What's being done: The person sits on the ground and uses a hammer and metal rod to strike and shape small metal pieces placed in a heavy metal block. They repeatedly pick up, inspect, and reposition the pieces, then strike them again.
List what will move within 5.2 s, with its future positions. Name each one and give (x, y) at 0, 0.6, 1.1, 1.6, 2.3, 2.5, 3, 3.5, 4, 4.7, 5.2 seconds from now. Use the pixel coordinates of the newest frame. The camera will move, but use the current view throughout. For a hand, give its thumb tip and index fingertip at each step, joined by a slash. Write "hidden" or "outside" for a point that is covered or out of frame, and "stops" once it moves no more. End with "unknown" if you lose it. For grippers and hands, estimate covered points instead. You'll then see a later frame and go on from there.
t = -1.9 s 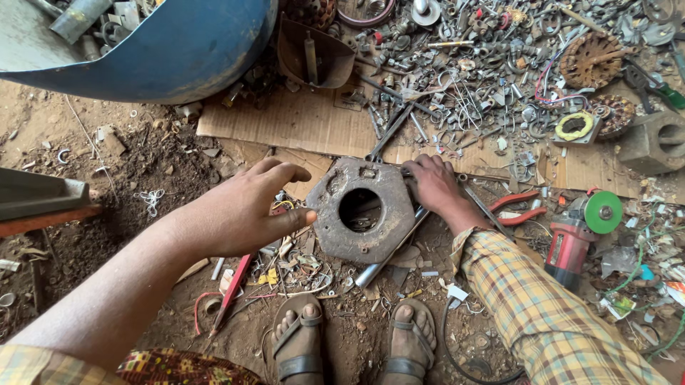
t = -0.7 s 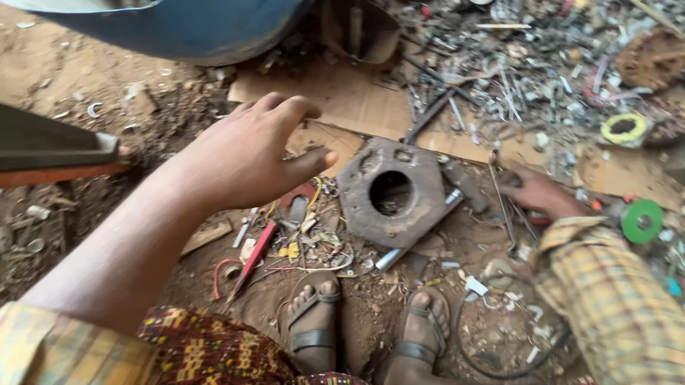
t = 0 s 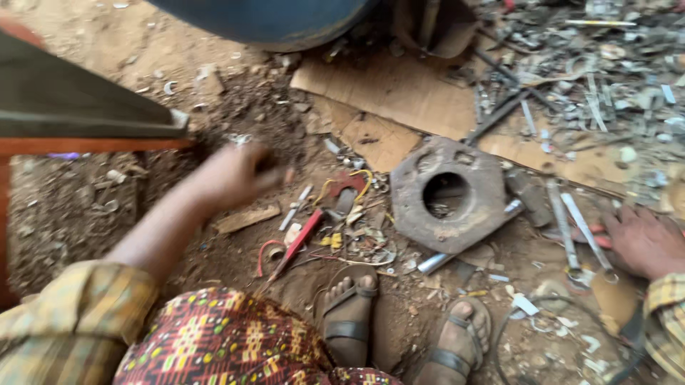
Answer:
red-handled chisel: (295, 245) (300, 199) (543, 188) (529, 173) (526, 178) (531, 181) (529, 181) (525, 184) (522, 183) (519, 182) (483, 142)
red-handled pliers: (594, 235) (660, 227) (672, 219) outside outside (600, 231) outside (574, 231) (647, 257) (679, 229) (658, 224)
left hand: (281, 179)/(265, 173) (304, 201)/(302, 195) (548, 198)/(577, 177) (541, 194)/(555, 170) (526, 193)/(546, 174) (530, 190)/(553, 170) (532, 192)/(553, 169) (535, 189)/(552, 169) (524, 195)/(540, 175) (519, 181)/(547, 161) (486, 136)/(505, 117)
right hand: (601, 249)/(608, 222) (655, 256)/(664, 227) (655, 240)/(645, 211) outside (599, 248)/(625, 240) (579, 246)/(609, 223) (656, 253)/outside (561, 254)/(588, 232) (575, 245)/(608, 236) (610, 244)/(657, 228) (594, 244)/(635, 226)

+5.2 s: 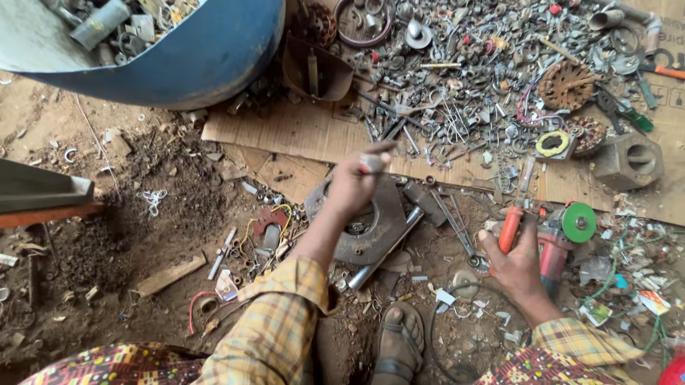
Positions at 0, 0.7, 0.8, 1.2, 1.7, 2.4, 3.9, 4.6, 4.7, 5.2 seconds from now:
red-handled chisel: (367, 171) (331, 148) (334, 145) (354, 139) (356, 144) (335, 141) (273, 176) (257, 181) stops
red-handled pliers: (516, 212) (504, 215) (500, 211) (436, 67) (380, 127) (501, 179) (483, 210) stops
left hand: (378, 166)/(388, 149) (347, 138)/(346, 126) (350, 132)/(351, 125) (370, 137)/(377, 131) (367, 140)/(376, 133) (349, 136)/(360, 131) (252, 165)/(258, 166) (336, 161)/(327, 149) (377, 195)/(378, 177) (373, 197)/(365, 189)
right hand: (482, 237)/(505, 217) (475, 237)/(494, 218) (480, 242)/(492, 211) (440, 127)/(445, 81) (392, 161)/(394, 124) (486, 206)/(503, 177) (414, 199)/(413, 189) (413, 192)/(400, 182) (411, 192)/(402, 184) (408, 189)/(401, 183)

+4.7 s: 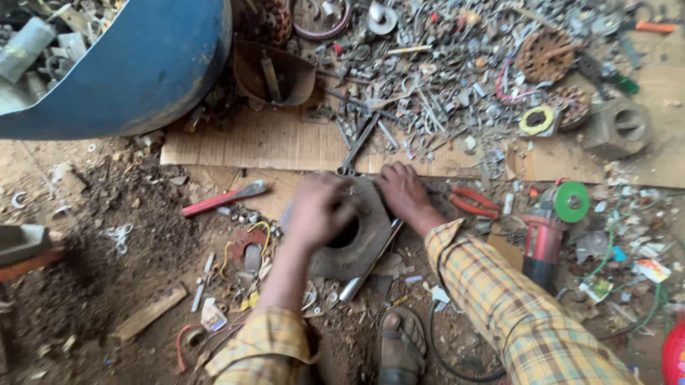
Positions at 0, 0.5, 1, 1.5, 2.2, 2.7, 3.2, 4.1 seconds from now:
left hand: (350, 200)/(349, 181) (346, 203)/(337, 195) (324, 188)/(316, 185) (310, 181)/(284, 166) (315, 193)/(294, 185) (310, 186)/(292, 186) (310, 185)/(291, 184) (310, 181)/(291, 177)
right hand: (388, 185)/(378, 178) (384, 182)/(377, 176) (388, 149)/(387, 152) (343, 164)/(340, 160) (354, 58)/(348, 51) (358, 135)/(355, 119) (372, 132)/(379, 116) (302, 109)/(291, 66)

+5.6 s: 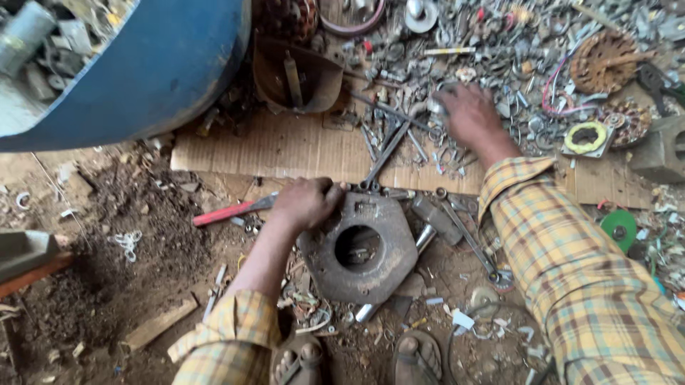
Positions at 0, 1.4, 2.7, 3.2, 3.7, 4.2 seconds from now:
shiny triangular metal plate: (438, 104) outside outside outside outside outside
left hand: (342, 184)/(329, 188) outside outside outside outside outside
right hand: (447, 112)/(437, 92) outside outside outside outside outside

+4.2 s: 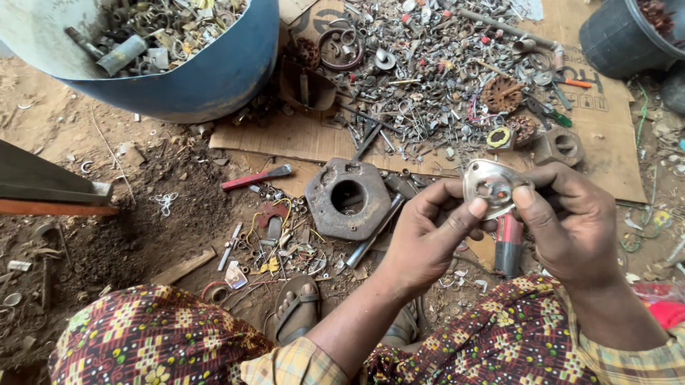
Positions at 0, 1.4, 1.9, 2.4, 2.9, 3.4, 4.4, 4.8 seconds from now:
shiny triangular metal plate: (493, 189) (524, 218) (313, 20) hidden hidden hidden hidden hidden
left hand: (480, 207)/(487, 197) (487, 215)/(493, 191) (320, 69)/(314, 53) (399, 140)/(393, 137) (330, 154)/(324, 160) (337, 163)/(318, 160) (336, 164)/(324, 171) (351, 154)/(330, 145)
right hand: (522, 195)/(515, 193) (554, 203)/(559, 196) (611, 171)/(601, 164) (572, 179)/(589, 156) (534, 171)/(536, 150) (482, 164)/(480, 160) (405, 136)/(401, 135) (433, 122)/(436, 116)

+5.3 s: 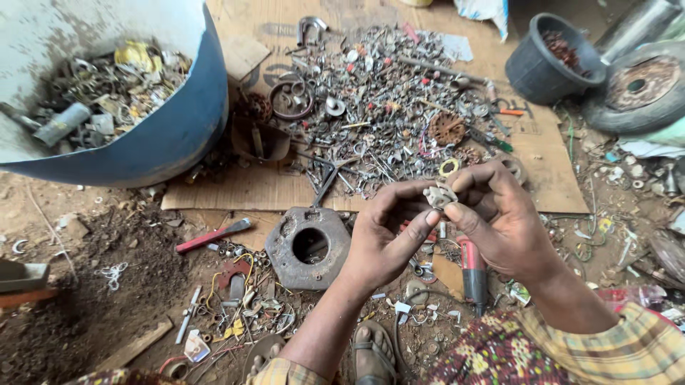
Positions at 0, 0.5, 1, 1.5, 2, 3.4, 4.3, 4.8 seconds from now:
red-handled chisel: (214, 235) (214, 235) (214, 235) (214, 235) (214, 235) (214, 235) (216, 230) (209, 206)
small square metal fitting: (440, 197) (456, 238) (447, 250) (449, 256) (427, 244) (291, 221) stops
left hand: (434, 217)/(432, 186) (446, 272)/(444, 235) (440, 278)/(445, 253) (436, 277)/(448, 245) (442, 278)/(425, 244) (293, 222)/(284, 214) (208, 233)/(207, 239) (206, 207)/(207, 205)
right hand: (453, 211)/(457, 188) (480, 263)/(487, 229) (474, 275)/(466, 234) (470, 294)/(468, 249) (433, 282)/(451, 260) (403, 217)/(396, 202) (405, 235)/(399, 223) (366, 272)/(361, 256)

